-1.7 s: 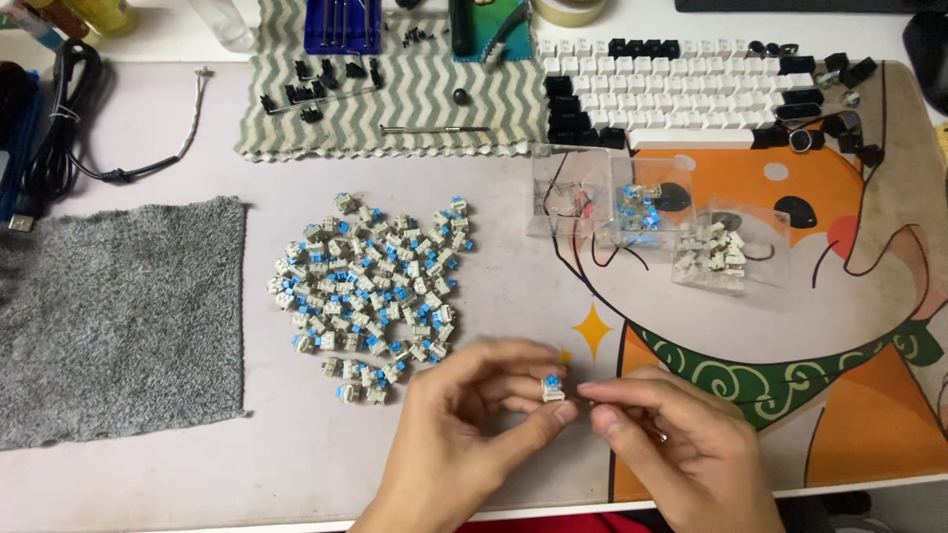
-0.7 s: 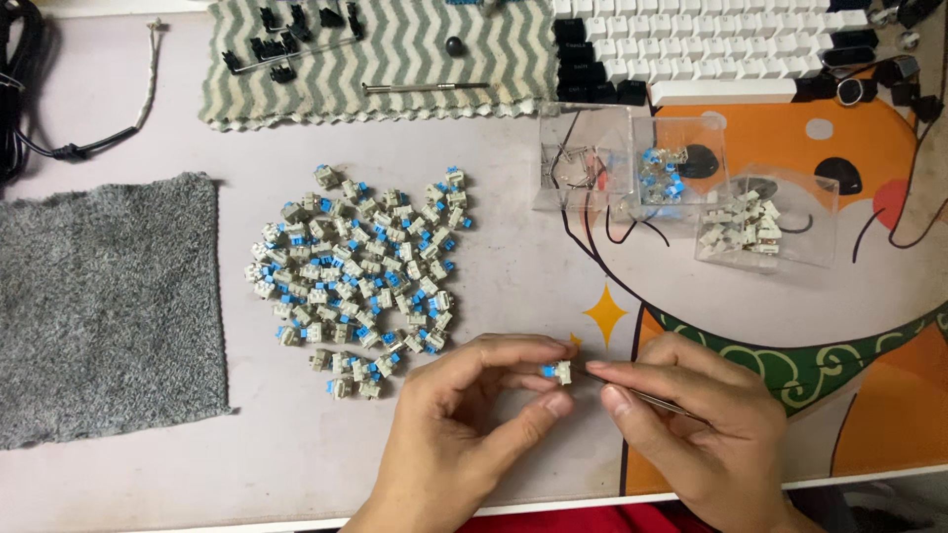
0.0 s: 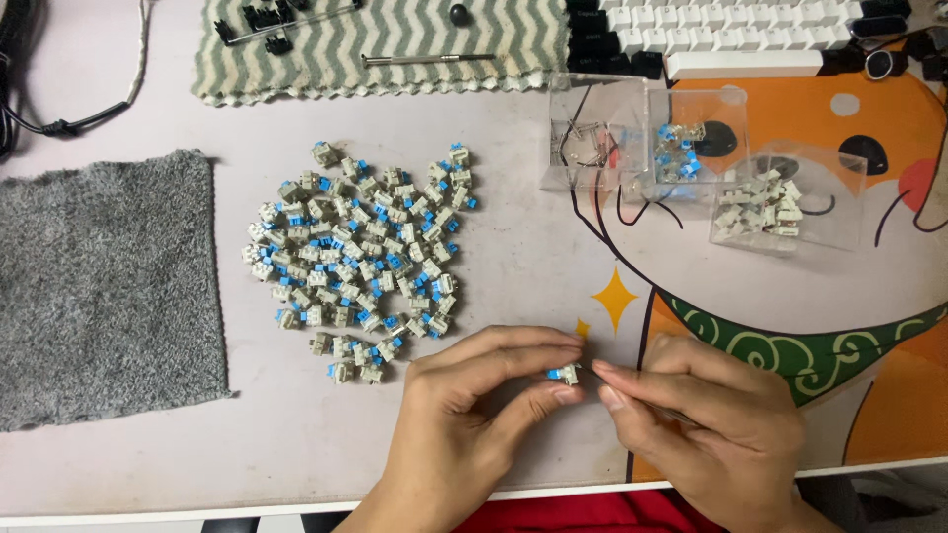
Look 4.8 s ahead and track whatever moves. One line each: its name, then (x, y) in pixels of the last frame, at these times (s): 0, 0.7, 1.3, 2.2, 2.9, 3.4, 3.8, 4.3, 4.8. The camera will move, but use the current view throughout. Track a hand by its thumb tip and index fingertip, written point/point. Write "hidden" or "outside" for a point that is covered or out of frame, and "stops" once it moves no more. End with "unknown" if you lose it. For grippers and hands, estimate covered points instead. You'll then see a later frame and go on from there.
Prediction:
small metal screwdriver: (640, 398) (648, 403) (643, 406) (607, 401) (598, 403) (659, 404) (654, 400) (651, 401) (638, 399)
white and blue keyboard switch: (566, 375) (569, 377) (573, 386) (565, 385) (568, 389) (572, 374) (578, 382) stops
left hand: (577, 392)/(582, 362) (578, 395)/(589, 370) (577, 402)/(590, 376) (575, 395)/(585, 376) (570, 405)/(594, 385) (570, 396)/(591, 366) (590, 411)/(600, 361) (593, 412)/(601, 369) (592, 405)/(596, 371)
right hand: (605, 387)/(600, 359) (607, 401)/(599, 378) (625, 396)/(610, 414) (597, 408)/(591, 393) (606, 412)/(602, 390) (634, 401)/(615, 376) (631, 405)/(616, 375) (627, 395)/(614, 363) (621, 392)/(612, 363)

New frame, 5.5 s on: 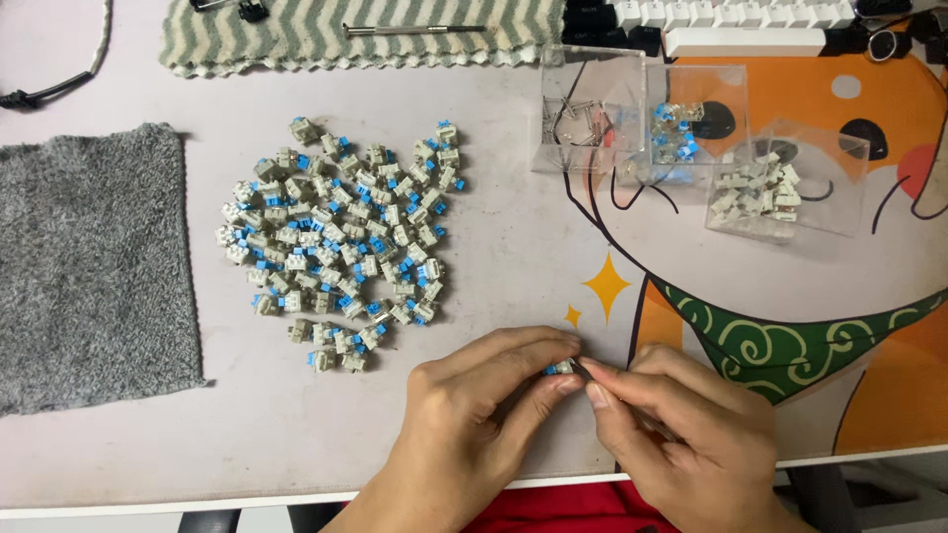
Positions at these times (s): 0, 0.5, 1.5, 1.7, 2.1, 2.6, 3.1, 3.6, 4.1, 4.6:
small metal screwdriver: (592, 379) (594, 380) (602, 391) (607, 396) hidden hidden hidden (664, 331) (680, 326) (665, 345)
white and blue keyboard switch: (561, 367) (564, 369) (580, 391) (586, 400) (576, 402) (587, 408) (592, 406) (620, 371) (614, 338) (601, 332)
left hand: (574, 383)/(580, 354) (576, 384)/(583, 358) (574, 408)/(601, 378) (578, 416)/(607, 391) (586, 422)/(600, 402) (597, 426)/(613, 402) (603, 425)/(617, 406) (617, 392)/(636, 357) (619, 368)/(634, 342) (581, 350)/(612, 321)
right hand: (593, 384)/(585, 361) (597, 388)/(590, 369) (617, 390)/(610, 443) (620, 395)/(623, 457) (613, 421)/(627, 435) (620, 416)/(614, 403) (626, 419)/(647, 441) (654, 357)/(616, 358) (628, 346)/(608, 307) (599, 347)/(598, 319)

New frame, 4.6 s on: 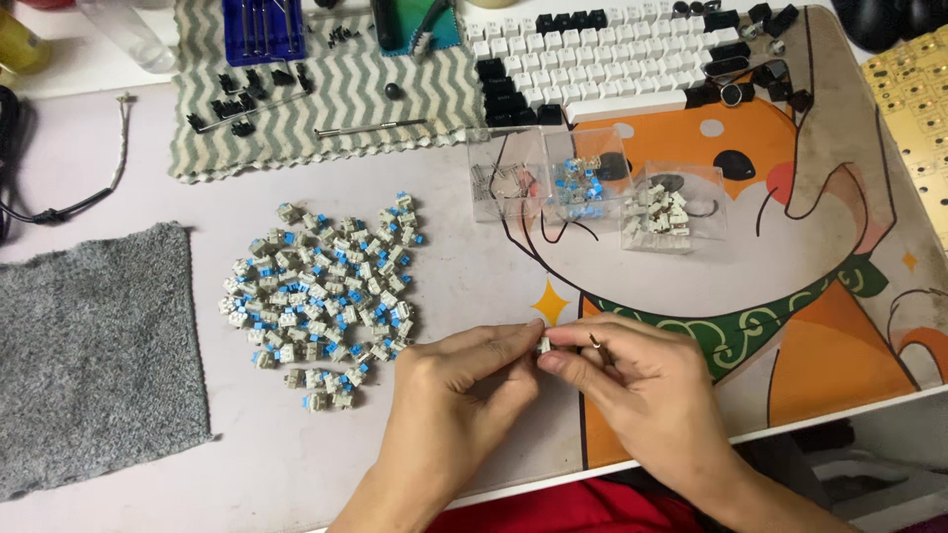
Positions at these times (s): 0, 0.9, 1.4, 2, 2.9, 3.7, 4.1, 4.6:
small metal screwdriver: (598, 349) (652, 269) (704, 236) (768, 195) (789, 202) (626, 282) (541, 325) (542, 324)
white and blue keyboard switch: (544, 345) (578, 287) (596, 113) hidden hidden hidden hidden hidden
switch top with blue stem: hidden (523, 321) (541, 333) (536, 334) hidden hidden hidden hidden
left hand: (527, 361)/(546, 333) (530, 339)/(533, 307) (542, 347)/(552, 321) (539, 348)/(541, 318) (593, 153)/(605, 138) (395, 257)/(383, 244) (388, 242)/(390, 244) (444, 288)/(410, 289)
right hand: (546, 359)/(544, 336) (597, 302)/(577, 279) (604, 131)/(604, 90) (732, 205)/(709, 178) (769, 189)/(756, 172) (629, 291)/(622, 272) (542, 330)/(523, 310) (545, 332)/(525, 312)

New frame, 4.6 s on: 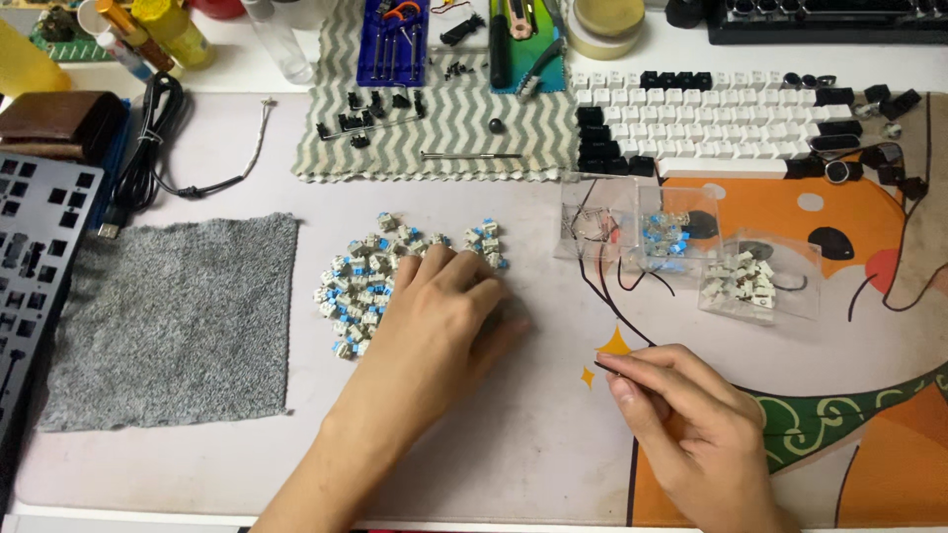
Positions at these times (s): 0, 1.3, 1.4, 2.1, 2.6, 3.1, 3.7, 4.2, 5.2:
small metal screwdriver: (619, 375) (635, 431) (645, 425) (657, 416) (646, 427) (647, 426) (647, 427) (641, 435) (593, 423)
white and blue keyboard switch: hidden (560, 418) (555, 416) (565, 410) (572, 406) (573, 407) (576, 408) (578, 412) (573, 406)
left hand: (525, 320)/(492, 314) (594, 432)/(580, 414) (595, 433)/(588, 411) (572, 401)/(587, 384) (589, 428)/(586, 392) (586, 424)/(581, 403) (589, 423)/(581, 398) (583, 425)/(589, 409) (580, 417)/(587, 399)
right hand: (621, 382)/(602, 359) (602, 428)/(596, 420) (609, 418)/(603, 409) (627, 410)/(624, 404) (613, 425)/(601, 406) (612, 425)/(602, 407) (609, 423)/(601, 408) (606, 430)/(596, 418) (596, 426)/(595, 437)

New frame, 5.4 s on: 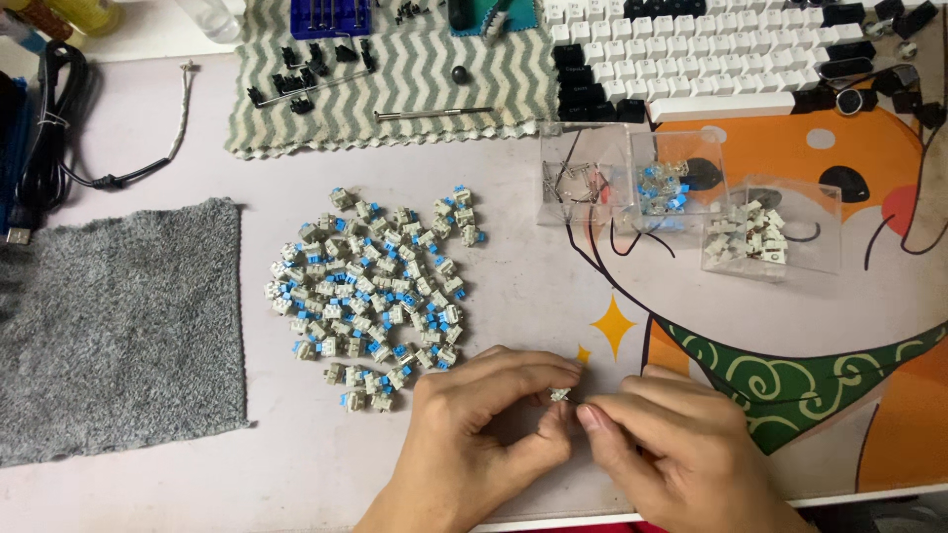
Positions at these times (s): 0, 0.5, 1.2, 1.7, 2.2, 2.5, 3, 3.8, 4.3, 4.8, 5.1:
small metal screwdriver: (584, 407) (577, 416) (572, 419) (574, 416) (590, 421) (616, 427) (617, 411) (604, 410) (592, 419) (631, 424) (615, 431)
white and blue keyboard switch: (560, 395) (561, 408) (553, 413) (555, 411) (560, 405) (563, 406) (561, 397) (563, 403) (561, 401) stops
left hand: (567, 406)/(578, 388) (567, 414)/(583, 401) (562, 421)/(576, 409) (560, 422)/(579, 406) (563, 421)/(576, 396) (570, 419)/(571, 405) (568, 413)/(575, 383) (576, 418)/(580, 392) (569, 410)/(581, 392) (575, 418)/(585, 400) (572, 421)/(578, 398)
right hand: (588, 411)/(598, 425) (588, 428)/(589, 413) (580, 431)/(579, 413) (583, 433)/(577, 406) (595, 432)/(587, 407) (593, 422)/(591, 414) (603, 410)/(596, 379) (599, 417)/(586, 389) (587, 425)/(579, 399) (597, 421)/(588, 410) (589, 428)/(594, 436)

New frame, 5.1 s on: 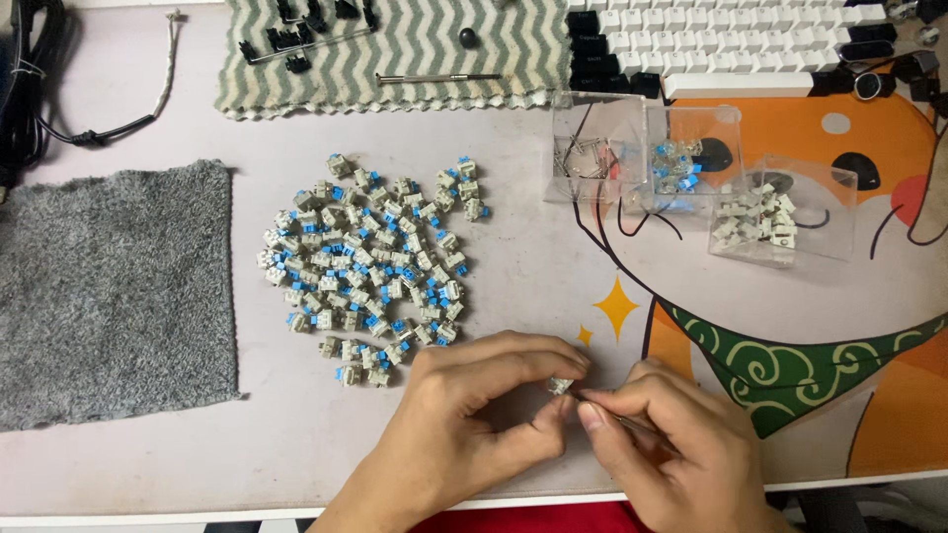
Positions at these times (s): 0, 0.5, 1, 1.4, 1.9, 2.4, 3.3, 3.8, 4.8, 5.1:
small metal screwdriver: (616, 413) (597, 401) (597, 404) (633, 373) (634, 356) (765, 225) (902, 227) outside (904, 282) (636, 340)
white and blue keyboard switch: (560, 385) (573, 392) (574, 395) (573, 379) (574, 385) (667, 248) (883, 157) hidden hidden hidden
left hand: (576, 402)/(583, 378) (582, 412)/(598, 381) (591, 417)/(597, 396) (590, 406)/(591, 375) (584, 418)/(576, 383) (574, 378)/(574, 353) (570, 365)/(580, 332) (670, 228)/(689, 220) (478, 220)/(477, 194) (478, 204)/(474, 193)
right hand: (590, 410)/(594, 417) (615, 402)/(604, 469) (602, 423)/(608, 391) (643, 387)/(631, 375) (593, 388)/(582, 363) (697, 267)/(682, 229) (910, 164)/(910, 123) (938, 201)/(923, 187) (900, 293)/(878, 256) (642, 343)/(619, 319)

